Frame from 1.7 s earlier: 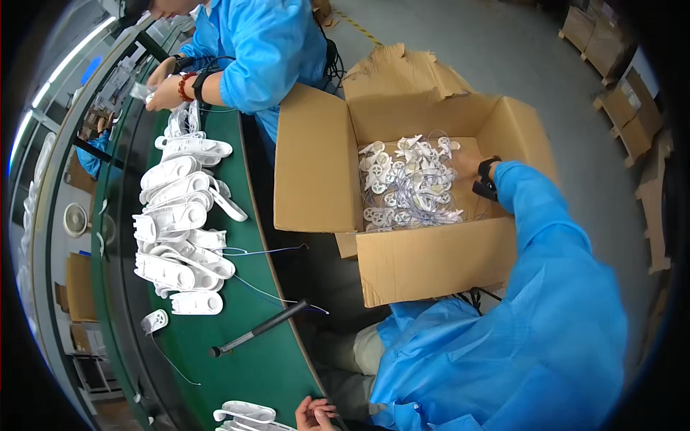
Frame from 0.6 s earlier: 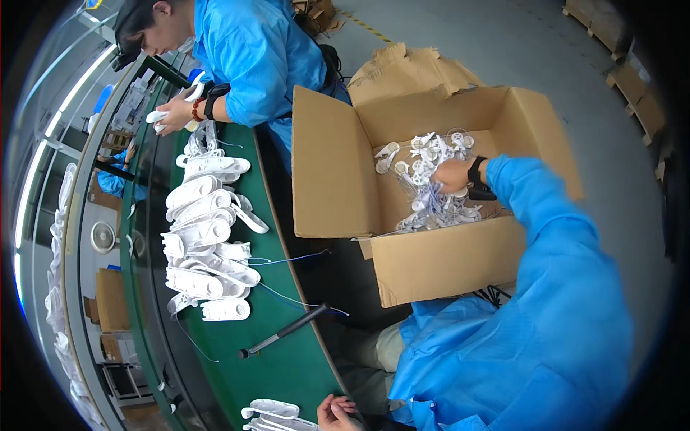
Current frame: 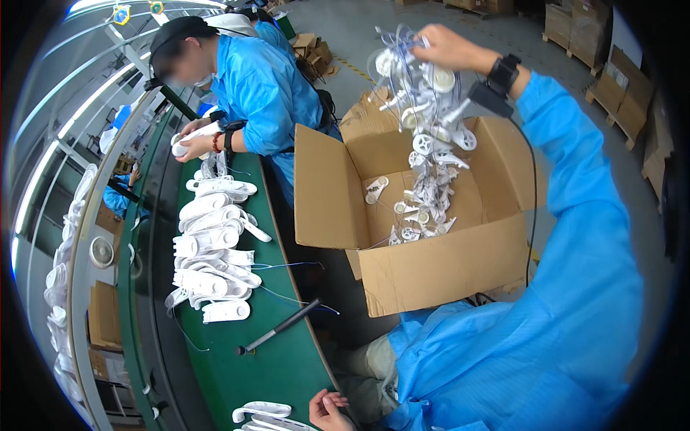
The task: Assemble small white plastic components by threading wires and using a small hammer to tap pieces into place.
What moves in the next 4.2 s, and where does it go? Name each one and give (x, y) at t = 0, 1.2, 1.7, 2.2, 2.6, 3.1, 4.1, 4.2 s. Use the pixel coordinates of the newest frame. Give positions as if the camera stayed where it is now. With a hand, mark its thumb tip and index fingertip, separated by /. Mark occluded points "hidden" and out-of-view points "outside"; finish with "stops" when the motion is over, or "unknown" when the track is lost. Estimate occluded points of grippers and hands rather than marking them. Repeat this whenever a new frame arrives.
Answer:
bunch of white wired parts: (429, 124) hidden (118, 312) (203, 341) (244, 340) (242, 332) stops
curved white plastic shell: hidden outside outside outside outside outside outside (207, 430)
left hand: (325, 396)/(326, 390) (347, 379)/(341, 374) (312, 381)/(299, 375) (305, 387)/(297, 378) (305, 385)/(296, 377) (300, 380)/(296, 368) outside outside

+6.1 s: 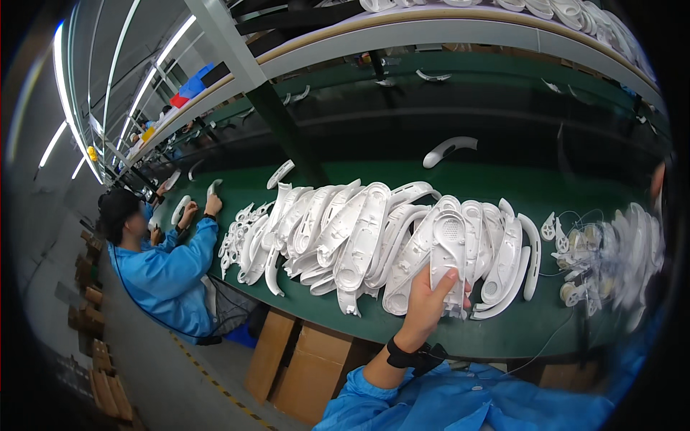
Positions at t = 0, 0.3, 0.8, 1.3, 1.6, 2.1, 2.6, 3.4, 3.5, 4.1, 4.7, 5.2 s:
small black-handled hammer: (591, 340) (591, 340) (591, 340) (591, 340) (591, 340) (591, 340) (585, 333) (613, 349) (614, 356) (610, 368) (547, 388) (553, 356)
curved white plastic shell: (448, 256) (457, 259) (506, 288) (513, 311) (513, 314) (529, 348) (508, 341) (509, 338) (510, 338) (514, 339) (511, 342) (508, 343)
white round wired insert: hidden (586, 380) (526, 340) (544, 305) (549, 304) (536, 340) (524, 331) stops
left hand: (463, 267)/(469, 264) (462, 271)/(469, 266) (492, 312)/(495, 297) (501, 331)/(507, 311) (504, 329)/(507, 312) (517, 356)/(512, 347) (515, 340)/(503, 338) (515, 339)/(503, 337) (516, 339)/(504, 338) (521, 340)/(508, 341) (520, 342)/(506, 340) (517, 345)/(505, 341)

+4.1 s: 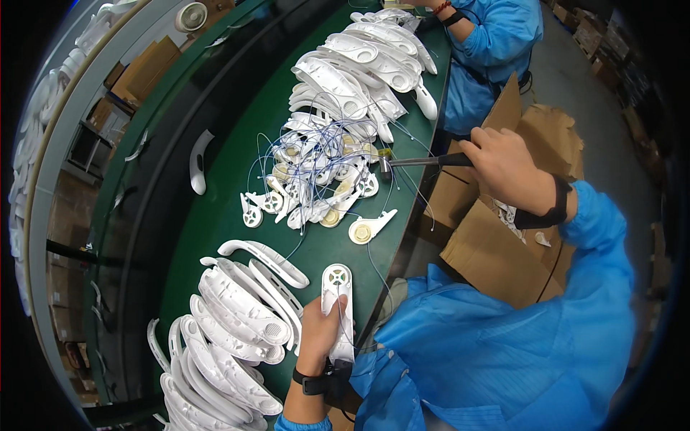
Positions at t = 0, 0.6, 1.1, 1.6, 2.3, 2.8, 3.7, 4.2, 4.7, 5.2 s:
small black-handled hammer: (433, 161) (417, 262) (379, 251) (369, 267) stops
curved white plastic shell: (337, 310) (342, 311) (342, 315) (342, 308) (162, 158) (193, 145) stops
curved white plastic shell: (154, 343) (154, 343) (154, 343) (154, 343) (154, 343) (162, 276) (155, 378) (170, 388) hidden hidden
curved white plastic shell: (198, 162) (198, 162) (198, 162) (198, 162) (198, 162) (213, 98) (153, 307) (323, 341) (365, 346) (329, 332)
left hand: (345, 296)/(344, 306) (347, 297)/(343, 305) (348, 304)/(343, 310) (351, 314)/(347, 298) (142, 302)/(137, 298) (182, 291)/(167, 293) (184, 371)/(171, 376) (198, 375)/(177, 374) (369, 359)/(366, 345) (337, 339)/(339, 329)
right hand: (472, 171)/(470, 151) (462, 268)/(456, 261) (428, 266)/(419, 252) (366, 294)/(352, 270) (183, 126)/(189, 131) (246, 121)/(254, 114) (210, 215)/(206, 234) (322, 295)/(320, 307) (365, 319)/(353, 322) (382, 231)/(369, 221)

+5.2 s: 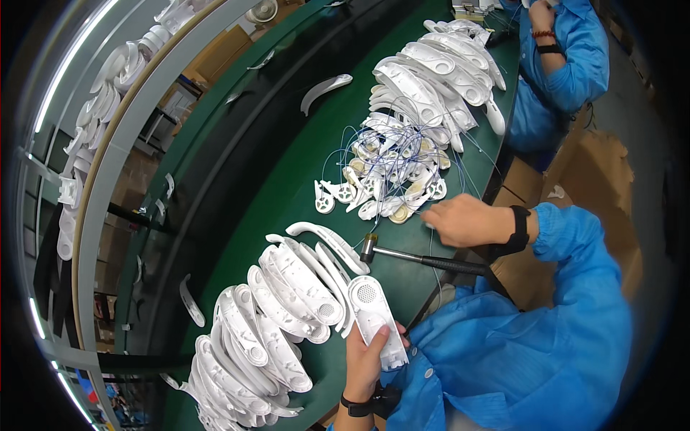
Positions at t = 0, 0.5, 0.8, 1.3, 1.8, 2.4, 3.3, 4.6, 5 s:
curved white plastic shell: (376, 321) (335, 320) (316, 325) (329, 323) (351, 305) (411, 211) (438, 194) (374, 254) (360, 296)
white round wired insert: (430, 221) (555, 133) (562, 252) (491, 239) (506, 238) (525, 280) (594, 227) hidden (393, 291)
left hand: (385, 326)/(388, 318) (347, 327)/(346, 314) (326, 329)/(325, 313) (341, 326)/(339, 311) (362, 311)/(361, 298) (408, 206)/(408, 194) (430, 192)/(436, 192) (366, 257)/(370, 248) (372, 301)/(360, 266)
right hand: (441, 233)/(431, 222) (569, 156)/(557, 129) (602, 260)/(595, 247) (498, 241)/(491, 232) (519, 257)/(507, 248) (522, 278)/(510, 275) (597, 210)/(573, 224) unknown

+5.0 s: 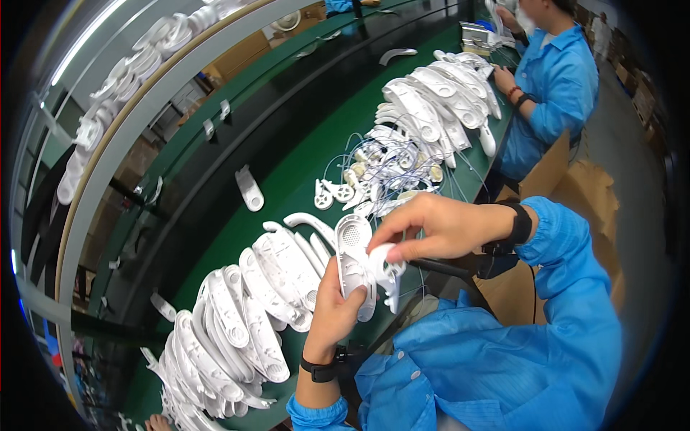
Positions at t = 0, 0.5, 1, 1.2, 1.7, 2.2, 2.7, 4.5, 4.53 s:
small black-handled hammer: (426, 265) (426, 265) (426, 265) (426, 265) (426, 265) (426, 265) (400, 259) (401, 254) (401, 253)
curved white plastic shell: (356, 266) (348, 284) (358, 287) (356, 289) (361, 301) (397, 301) (362, 309) (244, 171) (251, 172)
white round wired insert: (386, 265) (361, 270) (362, 256) (357, 256) (366, 274) (395, 282) (365, 293) hidden hidden
left hand: (362, 285)/(354, 252) (351, 300)/(344, 266) (370, 302)/(357, 267) (367, 296)/(357, 272) (373, 312)/(364, 297) (394, 317)/(377, 287) (370, 323)/(355, 296) (238, 164)/(238, 155) (242, 162)/(242, 152)
right hand: (391, 259)/(373, 249) (366, 265)/(352, 258) (368, 256)/(356, 245) (365, 255)/(353, 244) (371, 282)/(361, 262) (397, 284)/(396, 276) (407, 274)/(415, 263) (424, 292)/(417, 288) (423, 292)/(417, 288)

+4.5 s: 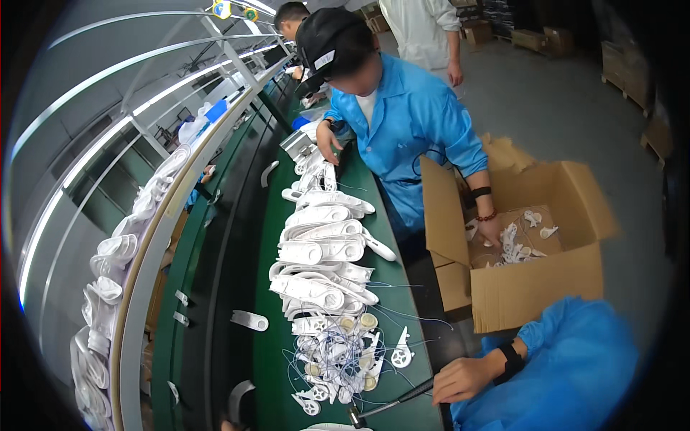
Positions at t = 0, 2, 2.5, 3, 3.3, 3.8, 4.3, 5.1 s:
curved white plastic shell: (239, 401) (233, 322) stops
curved white plastic shell: outside outside outside outside (390, 430) outside outside outside
left hand: (225, 398)/(219, 391) outside outside outside outside outside/(374, 420) outside/(393, 430) outside
right hand: (443, 400)/(435, 402) (444, 399)/(439, 405) (443, 400)/(433, 406) (439, 400)/(431, 404) (424, 415)/(393, 394) (431, 416)/(413, 409) (413, 355)/(403, 354) (407, 141)/(308, 135)

